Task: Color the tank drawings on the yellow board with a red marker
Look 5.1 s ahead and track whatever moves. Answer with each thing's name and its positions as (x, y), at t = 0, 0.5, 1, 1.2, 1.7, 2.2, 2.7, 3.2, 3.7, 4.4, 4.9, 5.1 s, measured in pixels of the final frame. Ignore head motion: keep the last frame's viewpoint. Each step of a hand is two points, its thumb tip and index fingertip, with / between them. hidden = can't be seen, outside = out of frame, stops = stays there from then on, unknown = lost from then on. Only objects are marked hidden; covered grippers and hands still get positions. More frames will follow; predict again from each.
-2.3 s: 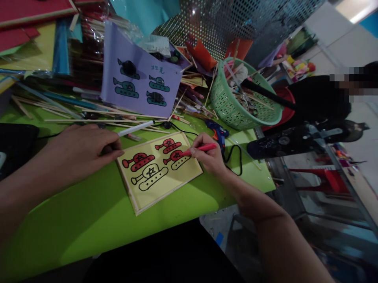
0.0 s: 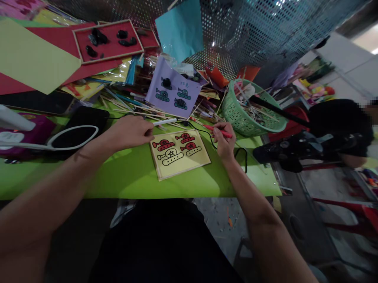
red marker: (219, 131) (219, 131) (219, 131) (217, 129) (187, 155) (180, 157) stops
left hand: (151, 136)/(147, 137) (150, 133)/(148, 136) (149, 136)/(149, 137) (153, 137)/(149, 136) (158, 139)/(149, 137) stops
right hand: (214, 127)/(214, 129) (209, 126)/(208, 129) (212, 127)/(211, 128) (212, 125)/(213, 126) (179, 154)/(181, 154) (171, 156)/(177, 157) (170, 157)/(175, 158) (169, 157)/(175, 159) stops

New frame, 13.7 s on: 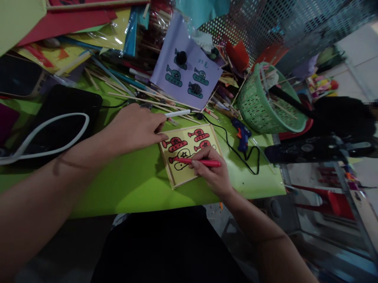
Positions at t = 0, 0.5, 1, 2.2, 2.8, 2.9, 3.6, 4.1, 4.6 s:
red marker: (199, 162) (198, 163) (199, 163) (204, 160) (206, 158) (205, 158) (203, 158) (203, 156) (205, 156)
right hand: (189, 161)/(192, 162) (189, 161)/(192, 163) (189, 161)/(192, 162) (193, 157)/(198, 160) (196, 156)/(199, 157) (196, 156)/(199, 157) (193, 156)/(197, 157) (194, 154)/(197, 155) (195, 153)/(201, 155)

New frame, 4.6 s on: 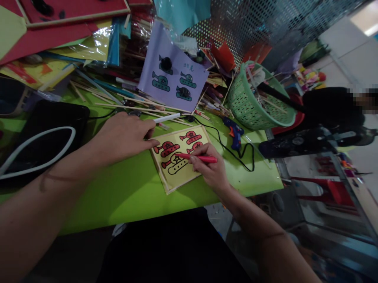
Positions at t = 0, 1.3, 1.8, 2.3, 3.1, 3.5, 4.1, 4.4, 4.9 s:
red marker: (198, 158) (204, 157) (204, 157) (205, 158) (205, 157) (204, 157) (201, 158) (199, 158) (195, 161)
right hand: (187, 156)/(193, 157) (192, 152)/(198, 156) (194, 152)/(199, 157) (195, 155)/(202, 159) (194, 153)/(200, 158) (193, 153)/(198, 156) (190, 154)/(195, 157) (189, 156)/(193, 158) (185, 161)/(189, 161)

